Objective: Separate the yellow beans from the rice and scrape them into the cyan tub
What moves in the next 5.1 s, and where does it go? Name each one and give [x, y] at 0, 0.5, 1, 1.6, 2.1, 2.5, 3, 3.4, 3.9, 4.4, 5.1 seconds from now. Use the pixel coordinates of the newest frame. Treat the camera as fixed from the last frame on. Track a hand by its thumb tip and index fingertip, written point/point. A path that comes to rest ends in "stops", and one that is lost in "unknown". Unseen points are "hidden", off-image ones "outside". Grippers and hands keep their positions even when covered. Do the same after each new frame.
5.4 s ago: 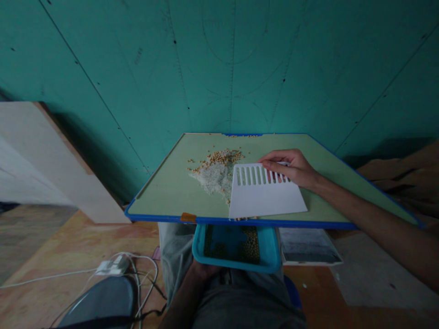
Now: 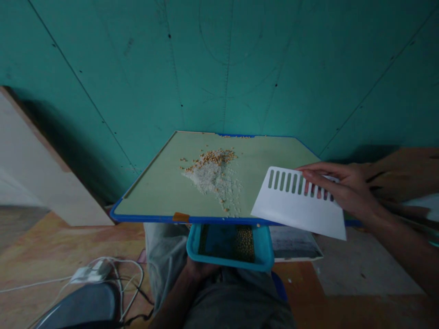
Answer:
white slotted plastic scraper: [300, 202] [262, 209] [287, 200] [279, 199] [268, 201] [267, 203] [262, 197] [253, 198] [251, 199] [261, 185] [251, 181]
left hand: [204, 233]/[220, 231] [201, 234]/[217, 231] [204, 233]/[217, 228] [206, 233]/[214, 233] [204, 233]/[214, 232] [204, 228]/[217, 228] [204, 226]/[220, 225] [206, 227]/[222, 222] [204, 227]/[220, 223] [205, 232]/[216, 229] [203, 229]/[219, 225]
right hand: [300, 171]/[294, 172] [273, 181]/[265, 179] [292, 174]/[286, 170] [284, 175]/[278, 171] [276, 176]/[269, 172] [276, 176]/[270, 173] [269, 172]/[263, 169] [259, 174]/[252, 171] [260, 174]/[252, 171] [265, 161]/[260, 158] [257, 157]/[251, 154]

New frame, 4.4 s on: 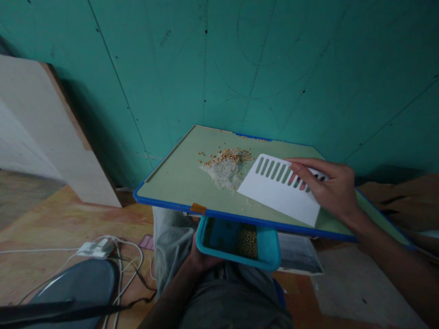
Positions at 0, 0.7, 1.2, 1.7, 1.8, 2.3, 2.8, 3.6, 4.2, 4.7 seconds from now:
white slotted plastic scraper: [283, 188] [273, 183] [272, 184] [266, 192] [266, 195] [265, 195] [263, 196] [256, 166] [234, 174] [232, 186]
right hand: [291, 165]/[285, 162] [283, 160]/[276, 156] [282, 162]/[276, 158] [278, 170]/[270, 165] [277, 172]/[270, 168] [276, 173]/[268, 169] [274, 173]/[265, 169] [267, 139]/[259, 139] [238, 150]/[232, 151] [235, 161]/[229, 161]

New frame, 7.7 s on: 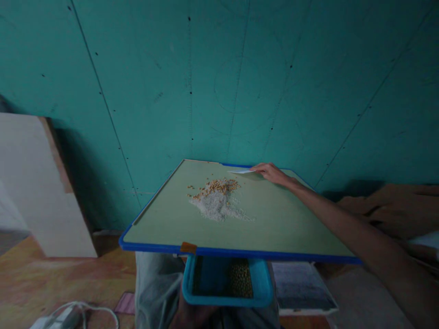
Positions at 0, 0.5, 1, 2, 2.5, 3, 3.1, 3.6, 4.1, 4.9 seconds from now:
white slotted plastic scraper: [245, 171] [257, 181] [277, 194] [312, 206] [373, 215] [343, 212] [336, 210] [314, 203] [277, 189] [287, 209]
cyan plastic tub: hidden [228, 280] [256, 283] [334, 294] [318, 294] [287, 284] [283, 284] [269, 276] [271, 280] [277, 281]
right hand: [260, 173]/[248, 171] [274, 181]/[264, 180] [297, 193]/[284, 193] [338, 211]/[319, 208] [379, 202]/[366, 202] [350, 200]/[343, 203] [343, 198]/[338, 202] [320, 193]/[311, 191] [292, 191]/[284, 190] [312, 214]/[299, 209]

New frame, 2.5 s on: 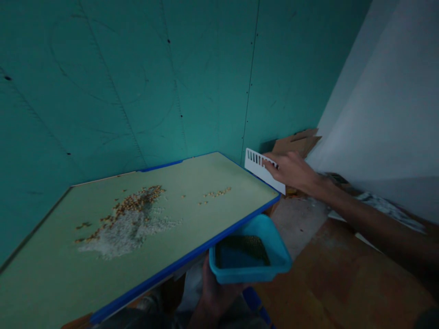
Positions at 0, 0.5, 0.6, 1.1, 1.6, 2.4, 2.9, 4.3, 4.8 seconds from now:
white slotted plastic scraper: [264, 172] [249, 178] [244, 178] [227, 181] [198, 180] [207, 197] [212, 201] [218, 237] [210, 199]
cyan plastic tub: [248, 252] [227, 261] [225, 264] [214, 264] [216, 267] [220, 264] [225, 258] [223, 267] [221, 270]
left hand: [218, 247]/[237, 241] [199, 260]/[211, 250] [196, 262]/[207, 251] [186, 266]/[196, 253] [171, 264]/[201, 253] [179, 262]/[207, 249] [192, 258]/[209, 247] [191, 260]/[211, 248] [184, 263]/[208, 252]
right hand: [264, 161]/[260, 164] [249, 167]/[248, 170] [244, 167]/[244, 171] [227, 171]/[224, 171] [209, 177]/[205, 178] [226, 192]/[216, 192] [230, 197]/[220, 197] [247, 232]/[232, 234] [232, 198]/[221, 199]

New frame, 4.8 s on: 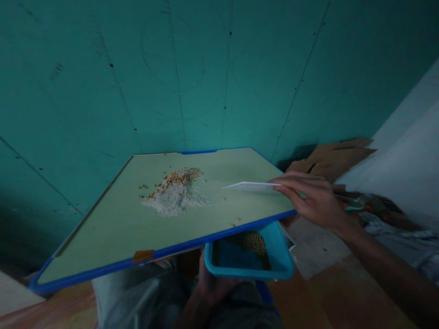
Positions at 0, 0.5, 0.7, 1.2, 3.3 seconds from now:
white slotted plastic scraper: [255, 186] [250, 200] [258, 217] [262, 224] [246, 177]
cyan plastic tub: [248, 254] [243, 252] [243, 252] [238, 252] [251, 252]
left hand: [214, 238]/[237, 235] [212, 236]/[235, 233] [213, 237]/[235, 232] [206, 238]/[229, 234] [224, 245]/[236, 237]
right hand: [277, 190]/[267, 188] [273, 198]/[262, 198] [285, 211]/[270, 213] [293, 217]/[276, 219] [263, 178]/[254, 177]

